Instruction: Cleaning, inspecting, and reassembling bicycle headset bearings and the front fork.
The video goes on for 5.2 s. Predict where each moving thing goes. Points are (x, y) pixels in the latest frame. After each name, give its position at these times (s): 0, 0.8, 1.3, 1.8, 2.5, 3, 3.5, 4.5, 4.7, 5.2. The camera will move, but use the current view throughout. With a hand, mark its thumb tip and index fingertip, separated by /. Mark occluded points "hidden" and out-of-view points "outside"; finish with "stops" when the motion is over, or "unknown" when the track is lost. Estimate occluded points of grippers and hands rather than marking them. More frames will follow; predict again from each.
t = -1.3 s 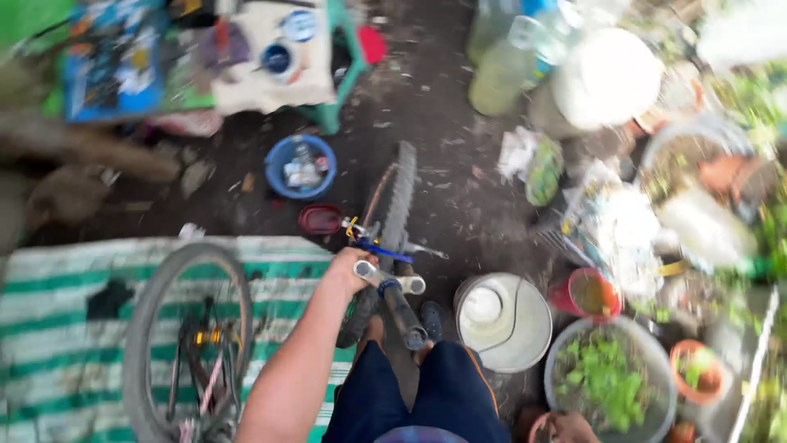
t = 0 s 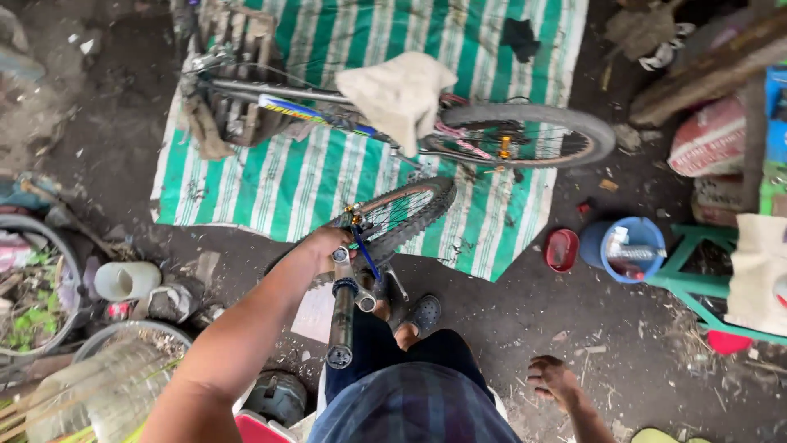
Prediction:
bicycle front fork with wheel: (363, 252) (166, 251) (72, 202) (16, 186) (165, 206) (258, 214) (284, 205) (308, 208) (301, 216) (294, 210)
left hand: (348, 241)/(349, 236) (123, 241)/(140, 240) (22, 206)/(38, 209) outside/(6, 188) (149, 193)/(153, 197) (247, 190)/(252, 193) (282, 183)/(285, 186) (299, 194)/(297, 196) (291, 218)/(286, 222) (280, 217)/(277, 216)
right hand: (535, 362)/(526, 360) (456, 284)/(450, 285) (329, 242)/(328, 248) (271, 243)/(271, 248) (249, 358)/(253, 359) (221, 355)/(234, 352) (192, 307)/(197, 302) (201, 233)/(214, 230) (238, 221)/(264, 230) (247, 188)/(265, 202)

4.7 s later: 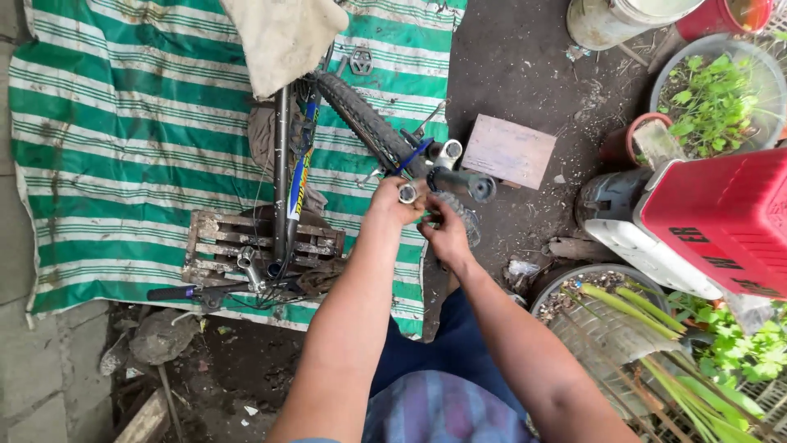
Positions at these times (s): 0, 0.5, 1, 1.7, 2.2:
bicycle front fork with wheel: (408, 160) (403, 165) (417, 175) (423, 198) (443, 192)
left hand: (408, 179)/(414, 184) (408, 190)/(408, 191) (423, 195)/(422, 196) (412, 221)/(422, 219) (310, 276)/(312, 272)
right hand: (420, 225)/(428, 199) (382, 211)/(397, 193) (471, 219)/(486, 202) (417, 219)/(429, 209) (438, 213)/(450, 210)

